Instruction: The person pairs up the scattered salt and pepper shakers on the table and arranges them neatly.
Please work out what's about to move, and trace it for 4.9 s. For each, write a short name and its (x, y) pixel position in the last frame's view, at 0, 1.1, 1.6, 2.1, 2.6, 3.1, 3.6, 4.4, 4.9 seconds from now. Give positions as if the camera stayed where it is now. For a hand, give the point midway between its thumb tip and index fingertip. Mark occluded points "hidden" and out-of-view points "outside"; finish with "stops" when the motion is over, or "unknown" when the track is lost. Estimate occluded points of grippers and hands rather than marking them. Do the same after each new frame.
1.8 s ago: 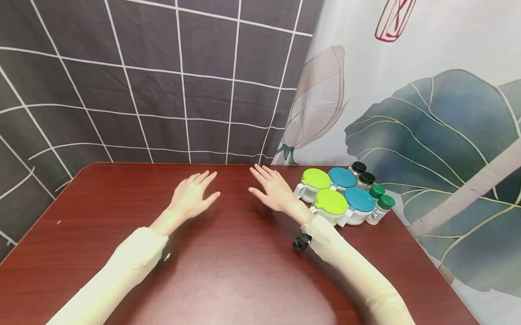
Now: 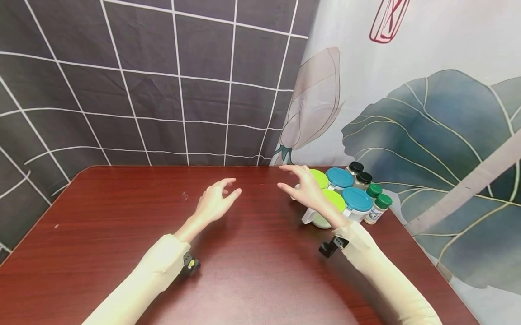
left hand: (241, 184) (272, 184) (281, 185) (288, 186) (293, 187) (297, 189) (302, 190) (311, 195) (313, 201)
right hand: (283, 177) (308, 170) (319, 171) (326, 173) (334, 175) (345, 176) (357, 177) (377, 178) (381, 183)

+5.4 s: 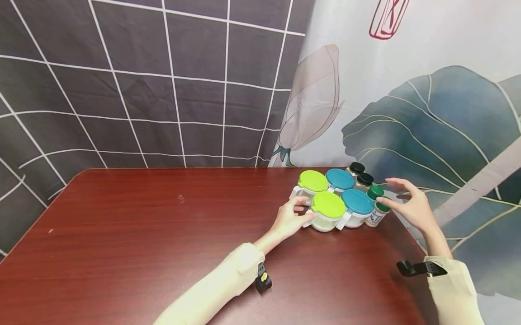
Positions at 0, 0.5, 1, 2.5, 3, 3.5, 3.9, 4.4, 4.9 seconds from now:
white seasoning pot with lime-green lid: (327, 211) (327, 211) (327, 211) (326, 212) (326, 213) (325, 214) (324, 213) (322, 212) (315, 214)
left hand: (316, 207) (318, 209) (319, 209) (316, 211) (315, 213) (313, 215) (312, 214) (309, 213) (301, 215)
right hand: (388, 191) (392, 196) (391, 200) (388, 205) (388, 204) (390, 202) stops

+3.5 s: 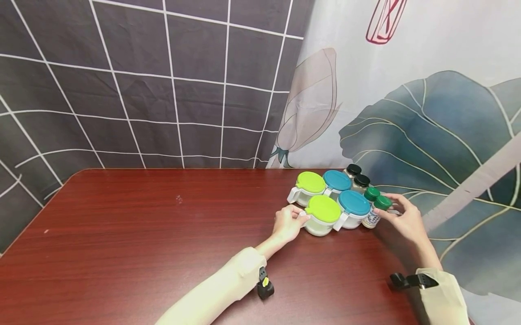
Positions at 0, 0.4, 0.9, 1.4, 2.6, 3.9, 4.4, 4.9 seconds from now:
white seasoning pot with lime-green lid: (322, 215) (322, 213) (319, 213) (313, 215) (291, 215) (263, 211) (255, 209) (244, 205)
small shaker with green cap: (377, 212) (378, 211) (380, 211) (380, 212) (366, 212) (315, 208) (302, 207) (289, 207)
left hand: (311, 216) (310, 215) (307, 214) (299, 216) (276, 217) (249, 215) (241, 213) (230, 210)
right hand: (386, 203) (385, 202) (389, 201) (386, 201) (371, 202) (320, 200) (305, 199) (293, 199)

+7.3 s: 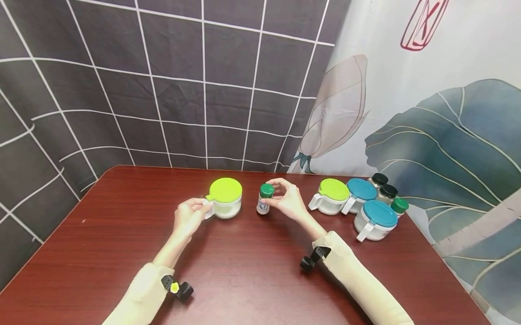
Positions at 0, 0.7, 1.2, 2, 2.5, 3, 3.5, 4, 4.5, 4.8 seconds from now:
white seasoning pot with lime-green lid: (225, 198) (214, 195) (209, 193) (204, 189) (200, 186) (200, 184) (197, 182) stops
small shaker with green cap: (265, 199) (252, 193) (241, 193) (230, 188) (227, 184) (224, 180) (224, 180) (221, 180) stops
left hand: (212, 205) (201, 202) (197, 202) (192, 197) (189, 193) (188, 190) (186, 189) (185, 187) stops
right hand: (267, 193) (254, 187) (241, 187) (230, 181) (227, 177) (225, 173) (224, 173) (221, 172) stops

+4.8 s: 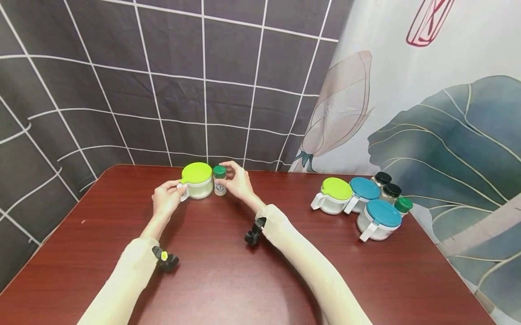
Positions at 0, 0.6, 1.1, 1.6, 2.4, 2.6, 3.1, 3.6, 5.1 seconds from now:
left hand: (185, 184) (186, 185) (183, 185) (180, 185) (178, 181) (177, 178) (179, 175) (195, 176) (246, 185)
right hand: (220, 173) (219, 172) (216, 173) (214, 173) (214, 171) (215, 171) (224, 172) (235, 172) (269, 172)

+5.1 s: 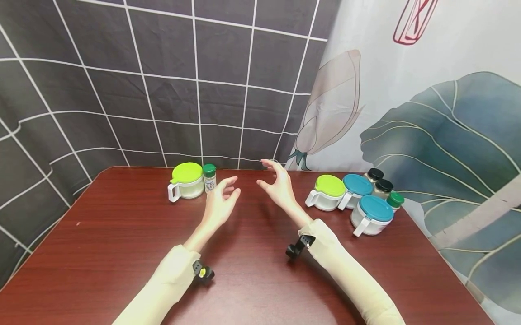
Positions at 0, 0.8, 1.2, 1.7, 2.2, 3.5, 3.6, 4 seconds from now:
left hand: (241, 184) (261, 185) (267, 187) (271, 188) (278, 188) (308, 199) (311, 201) (318, 204)
right hand: (262, 171) (280, 172) (289, 173) (299, 175) (309, 177) (336, 178) (338, 179) (349, 177)

